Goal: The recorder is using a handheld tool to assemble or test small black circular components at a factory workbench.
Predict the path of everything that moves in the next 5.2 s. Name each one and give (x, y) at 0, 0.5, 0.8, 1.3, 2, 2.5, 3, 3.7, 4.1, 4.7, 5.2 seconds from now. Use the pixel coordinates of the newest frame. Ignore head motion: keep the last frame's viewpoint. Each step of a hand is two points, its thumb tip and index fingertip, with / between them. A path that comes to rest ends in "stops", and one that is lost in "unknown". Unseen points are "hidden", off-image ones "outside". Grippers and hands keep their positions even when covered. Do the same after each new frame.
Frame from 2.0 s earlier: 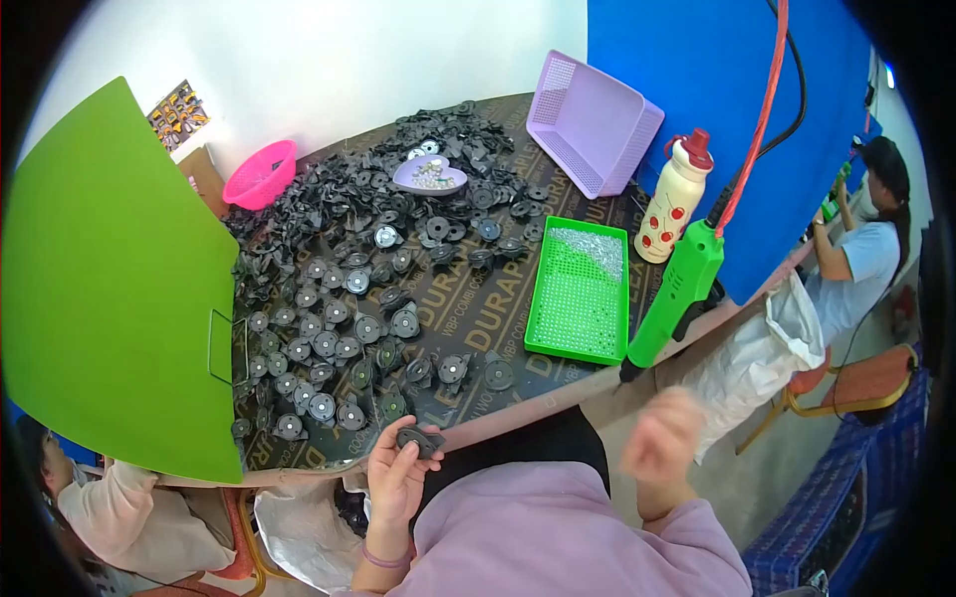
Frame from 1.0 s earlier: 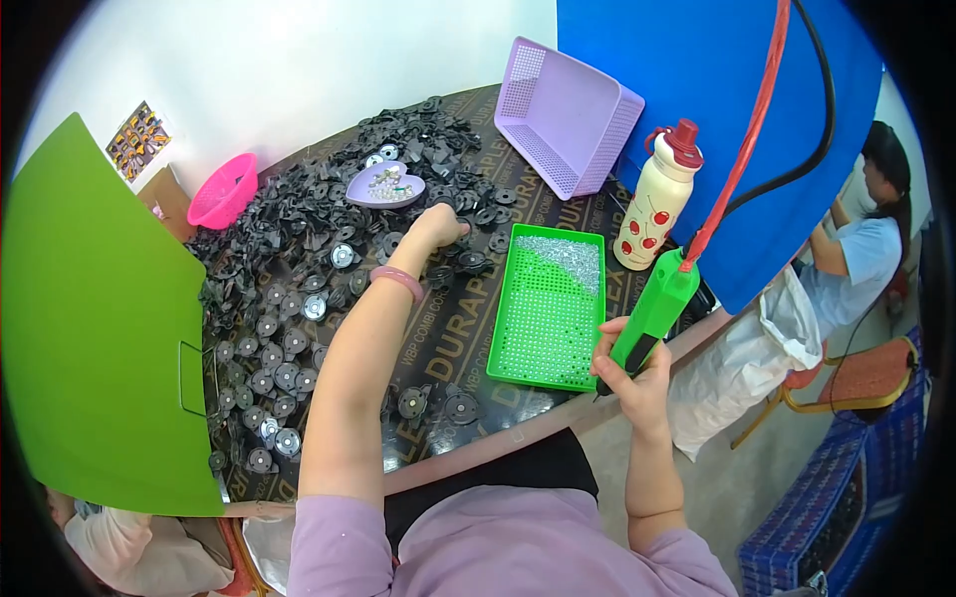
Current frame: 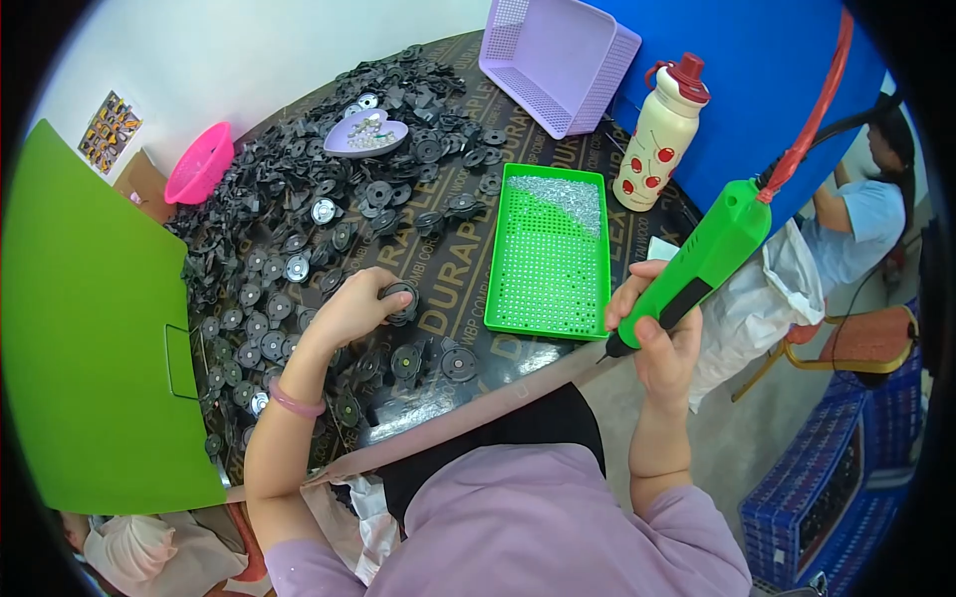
green electric screwdriver: (699, 266) (727, 253) (732, 276) (726, 282) (715, 237) (700, 252) (673, 278) (638, 305) (680, 313) (646, 347) (686, 359)
green perforated screw tray: (550, 251) (550, 251) (550, 254) (538, 262) (532, 267) (515, 276) stops
black circular component: hidden (555, 396) (566, 353) (566, 362) (573, 368) (573, 424) (526, 421) (495, 408) (497, 397) stops
left hand: (407, 298)/(398, 293) (544, 404)/(551, 383) (564, 364)/(559, 347) (567, 371)/(571, 354) (571, 378)/(572, 360) (571, 421)/(579, 395) (524, 421)/(538, 394) (501, 407)/(511, 379) (499, 393)/(484, 371) (495, 390)/(483, 371) (500, 397)/(483, 377)
right hand: (640, 322)/(638, 273) (669, 289)/(679, 228) (673, 327)/(687, 246) (655, 350)/(675, 245) (651, 257)/(663, 206) (632, 286)/(640, 229) (590, 317)/(600, 256) (548, 337)/(566, 285) (616, 344)/(624, 263) (558, 397)/(567, 316) (609, 386)/(624, 293)

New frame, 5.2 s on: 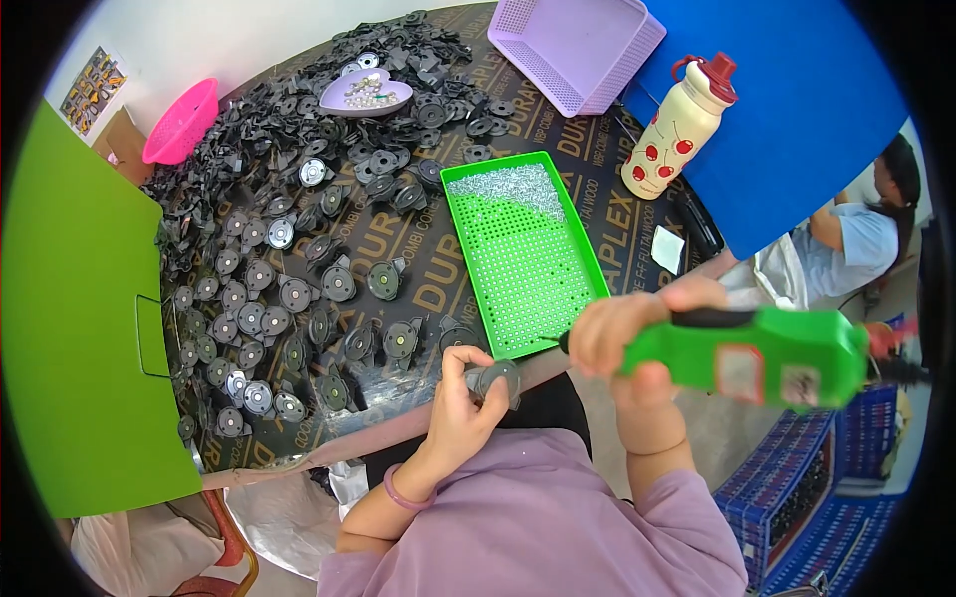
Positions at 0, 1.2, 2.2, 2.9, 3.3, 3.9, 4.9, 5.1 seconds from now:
green electric screwdriver: (732, 355) (659, 311) (710, 328) (657, 303) (659, 294) (643, 305) (712, 326) (712, 384)
black circular component: (497, 384) (490, 373) (492, 371) (501, 376) (481, 367) (484, 373) (488, 368) (494, 367)
left hand: (499, 381)/(482, 359) (489, 372)/(483, 345) (493, 373)/(490, 349) (503, 375)/(499, 341) (492, 367)/(490, 339) (462, 350)/(483, 343) (471, 347)/(487, 343) (480, 349)/(491, 344)
right hand: (652, 379)/(665, 282) (562, 335)/(589, 274) (664, 356)/(659, 265) (563, 358)/(564, 273) (578, 327)/(591, 259) (554, 336)/(574, 274) (641, 355)/(646, 269) (636, 440)/(634, 326)

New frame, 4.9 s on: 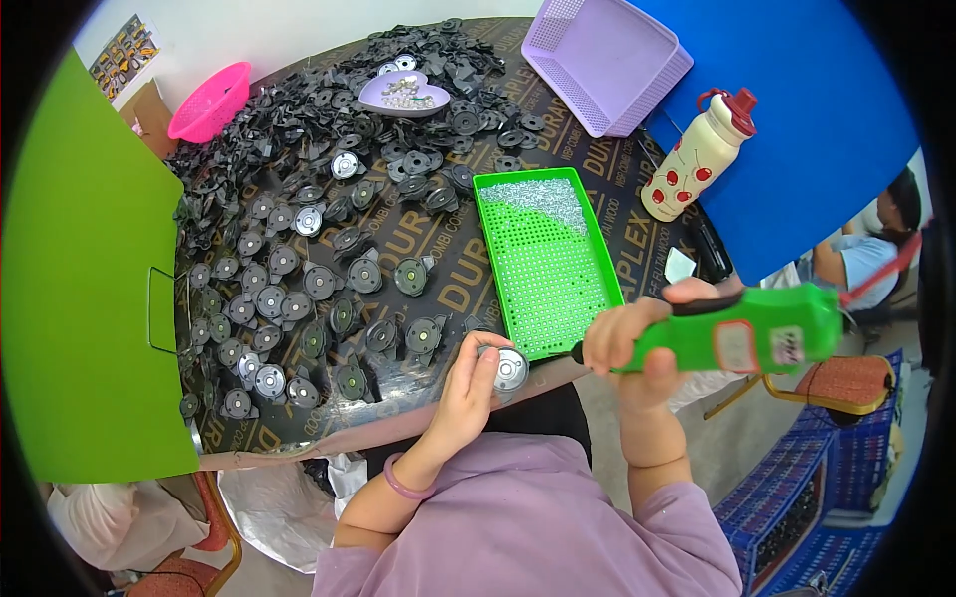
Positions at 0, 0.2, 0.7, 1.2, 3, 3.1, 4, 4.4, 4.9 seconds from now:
green electric screwdriver: (723, 333) (723, 380) (709, 399) (685, 391) (661, 308) (660, 308) (719, 354) (685, 371) (688, 368)
black circular component: (478, 333) (478, 333) (478, 333) (478, 333) (477, 378) (477, 378) (488, 362) (488, 363) (492, 368)
left hand: (491, 347)/(505, 345) (499, 350)/(509, 346) (505, 352)/(513, 346) (505, 349)/(510, 344) (488, 387)/(474, 360) (489, 387)/(476, 359) (490, 360)/(502, 354) stops
right hand: (660, 356)/(666, 281) (656, 428)/(656, 328) (615, 450)/(631, 348) (575, 434)/(598, 355) (586, 338)/(601, 277) (584, 338)/(600, 278) (662, 387)/(665, 299) (603, 407)/(618, 321) (611, 417)/(619, 330)

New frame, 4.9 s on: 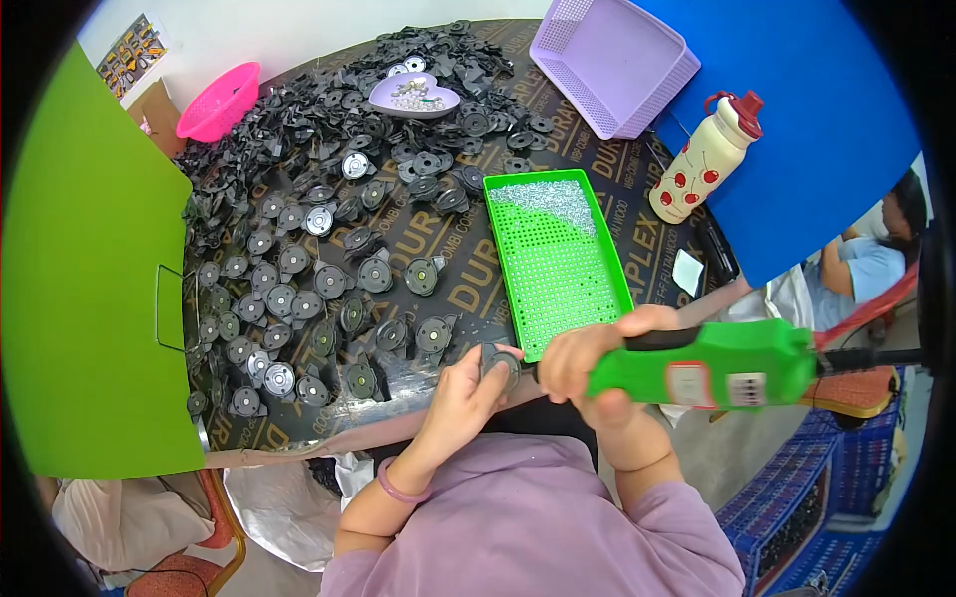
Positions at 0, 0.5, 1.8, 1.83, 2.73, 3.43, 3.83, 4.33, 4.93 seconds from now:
green electric screwdriver: (696, 367) (669, 321) (689, 348) (687, 349) (714, 372) (658, 330) (675, 332) (688, 358) (682, 389)
left hand: (500, 362)/(513, 355) (502, 374)/(499, 342) (497, 364)/(510, 349) (497, 364)/(508, 349) (499, 360)/(508, 344) (478, 345)/(497, 341) (473, 341)/(496, 340) stops
right hand: (621, 416)/(628, 329) (602, 347)/(613, 286) (626, 384)/(632, 291) (622, 384)/(630, 292) (640, 414)/(653, 307) (584, 357)/(600, 292) (604, 361)/(617, 290) (639, 405)/(628, 302) (607, 431)/(614, 339)

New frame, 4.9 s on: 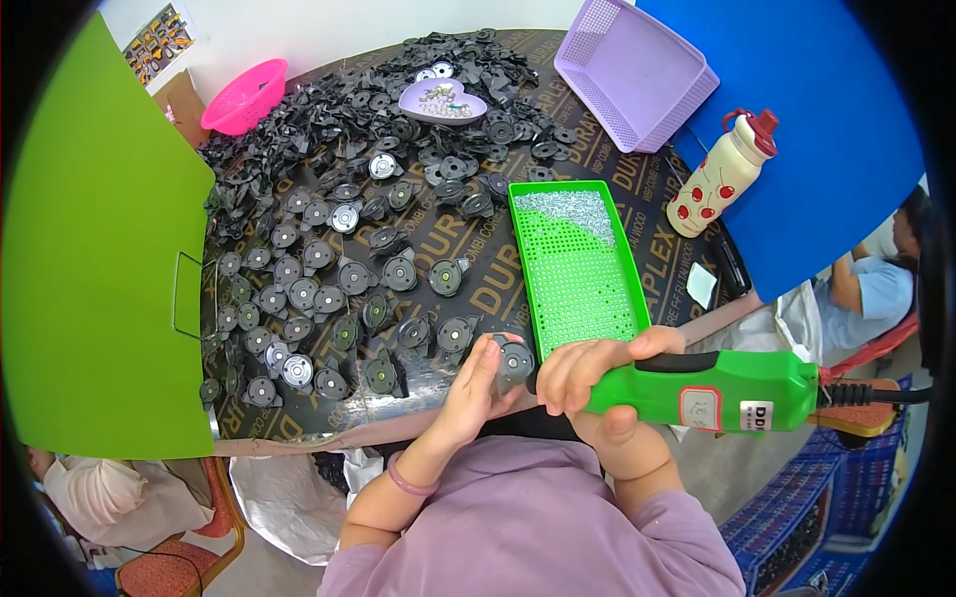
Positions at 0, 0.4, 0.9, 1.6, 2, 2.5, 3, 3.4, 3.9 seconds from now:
green electric screwdriver: (696, 390) (705, 342) (728, 373) (696, 335) (686, 330) (676, 334) (712, 378) (686, 373) (664, 396)
black circular component: (512, 363) (506, 356) (513, 347) (513, 320) (511, 361) (510, 359) (509, 356) (506, 355) (518, 354)
left hand: (488, 340)/(515, 340) (481, 335)/(512, 335) (529, 352)/(514, 326) (511, 325)/(509, 298) (497, 349)/(518, 338) (503, 346)/(518, 340) (488, 335)/(516, 334) (491, 341)/(515, 335) (499, 338)/(521, 333)
right hand: (625, 427)/(634, 342) (657, 379)/(652, 288) (669, 412)/(679, 315) (628, 349)/(647, 292) (615, 346)/(635, 290) (600, 347)/(628, 292) (648, 416)/(657, 322) (608, 407)/(617, 328) (573, 417)/(600, 353)

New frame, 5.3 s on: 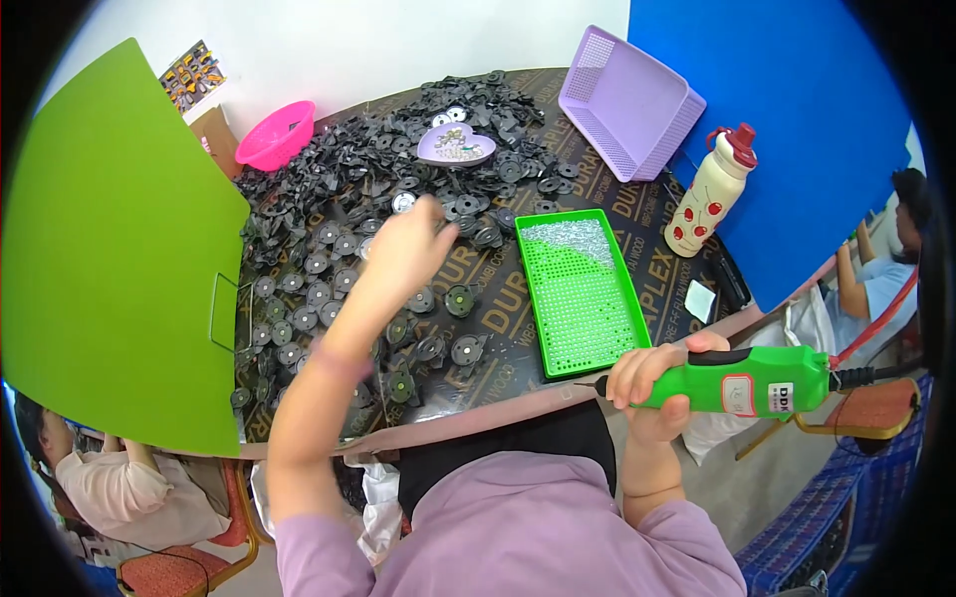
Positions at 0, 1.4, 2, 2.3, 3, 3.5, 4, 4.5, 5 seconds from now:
green electric screwdriver: (723, 381) (671, 334) (677, 334) (702, 351) (677, 366) (657, 339) (651, 342) (695, 340) (656, 335)
black circular component: (503, 218) (519, 379) (531, 376) stops
left hand: (453, 228)/(432, 217) (524, 383)/(518, 355) (529, 379)/(529, 356) (528, 375)/(531, 354) (528, 377)/(527, 351) (527, 378)/(530, 352) (528, 377)/(533, 357) (533, 373)/(536, 349) (531, 375)/(529, 349)
right hand: (685, 407)/(694, 334) (606, 350)/(626, 301) (614, 345)/(634, 300) (667, 375)/(665, 306) (610, 389)/(623, 326) (589, 355)/(609, 304) (578, 356)/(602, 308) (652, 366)/(656, 297) (589, 361)/(600, 299)

